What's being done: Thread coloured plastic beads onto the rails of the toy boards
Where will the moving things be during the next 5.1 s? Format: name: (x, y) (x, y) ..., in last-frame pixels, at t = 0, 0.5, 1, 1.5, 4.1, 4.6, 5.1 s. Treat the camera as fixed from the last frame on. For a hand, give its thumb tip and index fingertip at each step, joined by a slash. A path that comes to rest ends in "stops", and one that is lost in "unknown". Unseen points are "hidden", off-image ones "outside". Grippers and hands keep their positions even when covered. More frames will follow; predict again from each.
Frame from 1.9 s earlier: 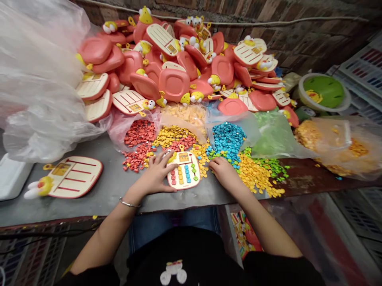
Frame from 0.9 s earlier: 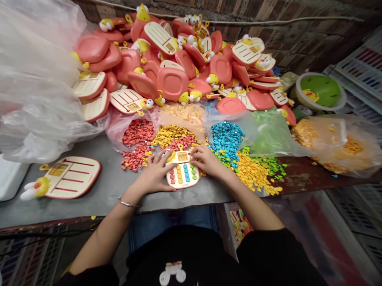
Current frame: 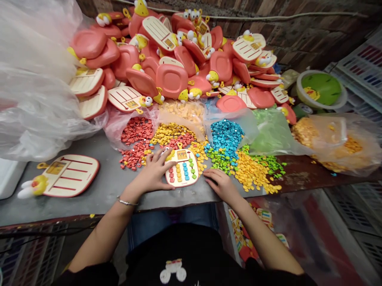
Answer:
red-backed cream rabbit toy board: (231, 104) (231, 104) (231, 104) (231, 104) (231, 104) (213, 137) (189, 182)
left hand: (175, 187)/(177, 164) (174, 187)/(176, 164) (175, 187)/(177, 164) (174, 188)/(177, 164) (169, 169)/(172, 160) (168, 166)/(171, 159) (154, 153)/(157, 151)
right hand: (207, 178)/(202, 177) (209, 179)/(204, 180) (209, 180)/(204, 182) (189, 152)/(189, 156) (261, 107)/(263, 107) unknown

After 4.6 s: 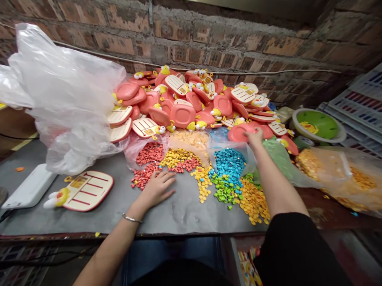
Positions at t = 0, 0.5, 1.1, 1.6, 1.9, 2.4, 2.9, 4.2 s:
red-backed cream rabbit toy board: (217, 163) (193, 206) (187, 198) (185, 196) stops
left hand: (174, 188)/(177, 181) (163, 174)/(166, 172) (174, 192)/(173, 181) (175, 189)/(176, 176) (178, 216)/(181, 180) (178, 215)/(181, 178) stops

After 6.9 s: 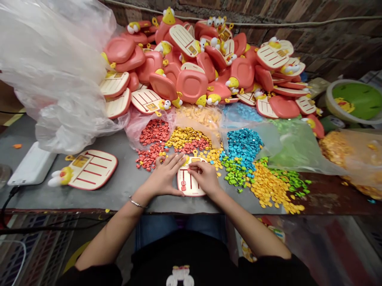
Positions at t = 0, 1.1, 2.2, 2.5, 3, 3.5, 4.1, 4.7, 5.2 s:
red plastic bead: (189, 169) (183, 179) stops
red plastic bead: hidden hidden hidden (191, 169) (184, 174) stops
left hand: (186, 196)/(187, 158) (186, 194)/(186, 157) (187, 195)/(187, 157) (187, 196)/(187, 158) (187, 195)/(188, 159) (187, 198)/(190, 165) stops
right hand: (189, 170)/(188, 167) (189, 175)/(188, 177) (203, 166)/(199, 167) (192, 170)/(189, 165) (195, 154)/(190, 152) (199, 142)/(197, 143) (206, 170)/(203, 172) (192, 181)/(190, 182) (183, 144)/(182, 144)

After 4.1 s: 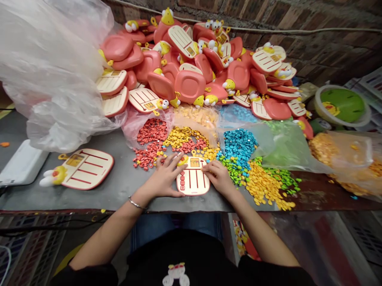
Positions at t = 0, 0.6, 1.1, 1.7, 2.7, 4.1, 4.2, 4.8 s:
yellow plastic bead: hidden hidden hidden hidden (193, 169) (189, 181) stops
right hand: (203, 168)/(200, 170) (189, 180)/(188, 181) (181, 143)/(180, 144) (200, 160)/(198, 163) (193, 169)/(192, 166) (205, 148)/(204, 148) (203, 153)/(204, 154) (200, 167)/(196, 168)

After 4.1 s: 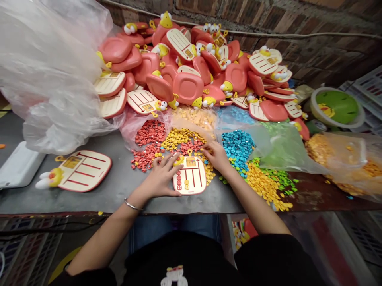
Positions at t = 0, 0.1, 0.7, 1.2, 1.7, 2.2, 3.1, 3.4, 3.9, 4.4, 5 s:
left hand: (181, 195)/(182, 166) (182, 195)/(183, 166) (182, 195)/(183, 166) (182, 196)/(184, 167) (182, 195)/(189, 172) (183, 195)/(188, 165) (182, 196)/(185, 166) (182, 195)/(186, 166) (182, 195)/(186, 167) (182, 195)/(185, 167) (182, 194)/(188, 171)
right hand: (203, 149)/(202, 150) (201, 155)/(202, 156) (198, 168)/(194, 170) (187, 169)/(185, 173) (186, 140)/(184, 141) (197, 155)/(196, 153) (183, 176)/(183, 179) (197, 172)/(193, 172) (194, 179)/(193, 177) (184, 174)/(184, 176) (205, 161)/(203, 163)

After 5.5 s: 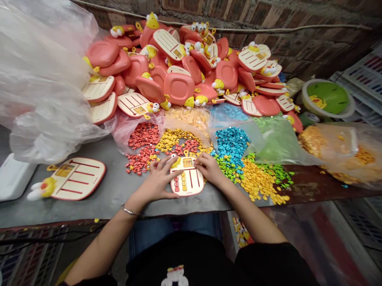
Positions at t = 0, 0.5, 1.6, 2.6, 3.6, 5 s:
blue plastic bead: hidden (193, 167) (192, 188) stops
blue plastic bead: hidden hidden hidden (192, 164) (191, 183) (191, 183)
right hand: (195, 164)/(195, 168) (192, 170)/(189, 159) (209, 157)/(205, 158) (194, 169)/(188, 164) (206, 156)/(204, 158) (210, 157)/(209, 158)

